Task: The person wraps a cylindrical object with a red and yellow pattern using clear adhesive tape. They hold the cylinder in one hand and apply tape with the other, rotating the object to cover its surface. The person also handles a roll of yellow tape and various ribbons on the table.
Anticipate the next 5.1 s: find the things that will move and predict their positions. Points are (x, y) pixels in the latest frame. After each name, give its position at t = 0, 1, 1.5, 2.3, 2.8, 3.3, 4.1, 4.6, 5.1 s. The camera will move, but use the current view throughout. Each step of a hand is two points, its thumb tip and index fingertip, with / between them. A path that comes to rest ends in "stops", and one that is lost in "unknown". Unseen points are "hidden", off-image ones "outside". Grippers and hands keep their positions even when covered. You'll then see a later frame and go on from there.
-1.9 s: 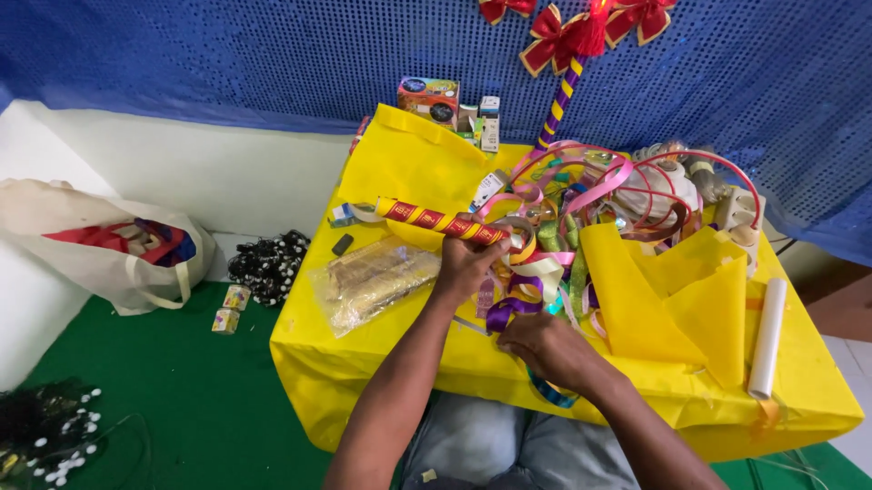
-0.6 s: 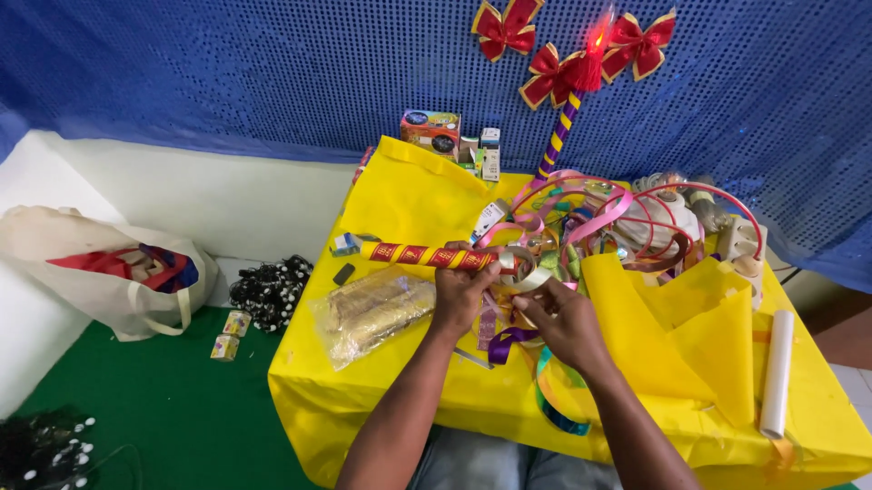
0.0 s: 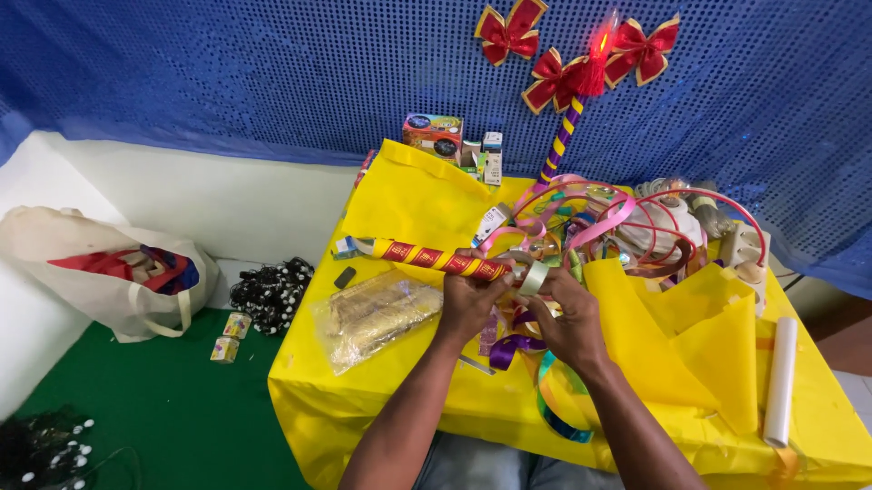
red and yellow striped cylinder: (444, 261) (457, 258) (456, 258) (451, 267) (462, 273) (467, 273) (479, 281) (478, 276) (467, 268)
cream satin ribbon strip: (534, 278) (538, 280) (540, 281) (551, 290) (558, 278) (561, 272) (548, 293) (547, 294) (533, 280)
left hand: (511, 278)/(484, 261) (525, 276)/(507, 265) (524, 274)/(506, 264) (522, 275)/(486, 262) (527, 286)/(498, 269) (537, 297)/(510, 277) (541, 308)/(518, 284) (539, 307)/(514, 281) (520, 287)/(493, 265)
right hand: (521, 294)/(523, 288) (526, 291)/(533, 298) (529, 289)/(528, 290) (538, 289)/(531, 299) (548, 282)/(546, 287) (541, 280)/(545, 277) (540, 281)/(539, 285) (543, 280)/(538, 273) (523, 303)/(515, 291)

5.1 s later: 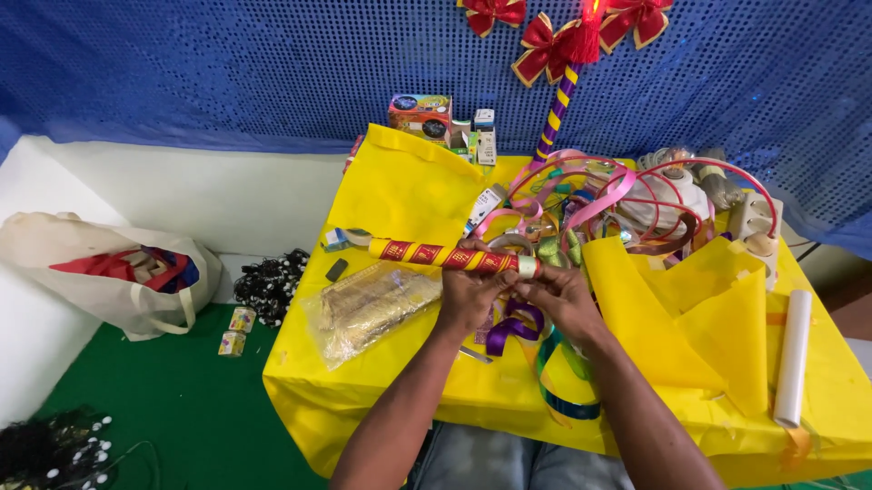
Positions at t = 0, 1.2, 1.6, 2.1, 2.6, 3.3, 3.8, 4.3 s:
red and yellow striped cylinder: (458, 257) (456, 257) (450, 254) (459, 254) (474, 247) (468, 273) (511, 306) (496, 322)
cream satin ribbon strip: (527, 267) (529, 271) (520, 261) (529, 267) (544, 256) (545, 253) (537, 237) (530, 254)
left hand: (513, 274)/(485, 253) (516, 275)/(488, 255) (509, 265)/(481, 250) (520, 271)/(494, 254) (497, 257)/(500, 286) (543, 262)/(549, 236) (534, 246)/(550, 222) (520, 256)/(534, 232)
right hand: (517, 291)/(508, 279) (525, 278)/(522, 280) (519, 283)/(518, 276) (522, 280)/(531, 256) (536, 267)/(545, 247) (544, 262)/(546, 242) (553, 243)/(551, 221) (528, 263)/(533, 239)

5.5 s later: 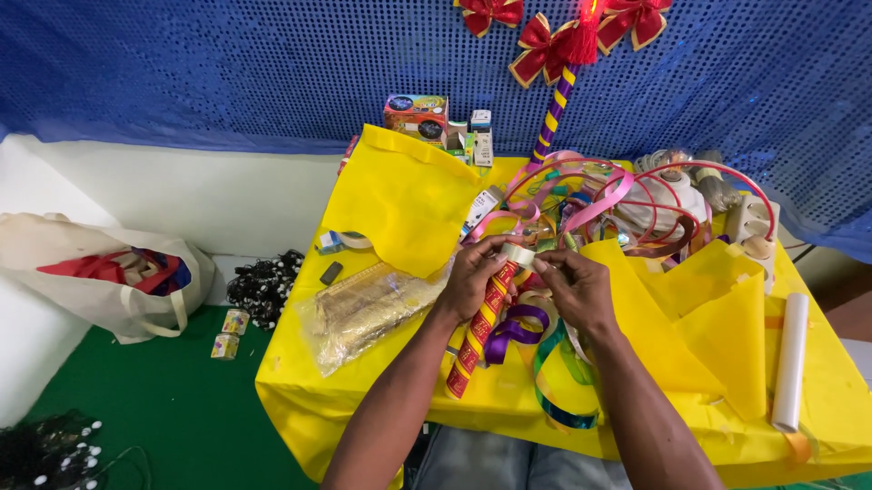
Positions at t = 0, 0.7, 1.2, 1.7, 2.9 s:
left hand: (502, 257)/(522, 241) (510, 260)/(528, 243) (511, 259)/(529, 244) (508, 259)/(525, 245) (519, 263)/(527, 246)

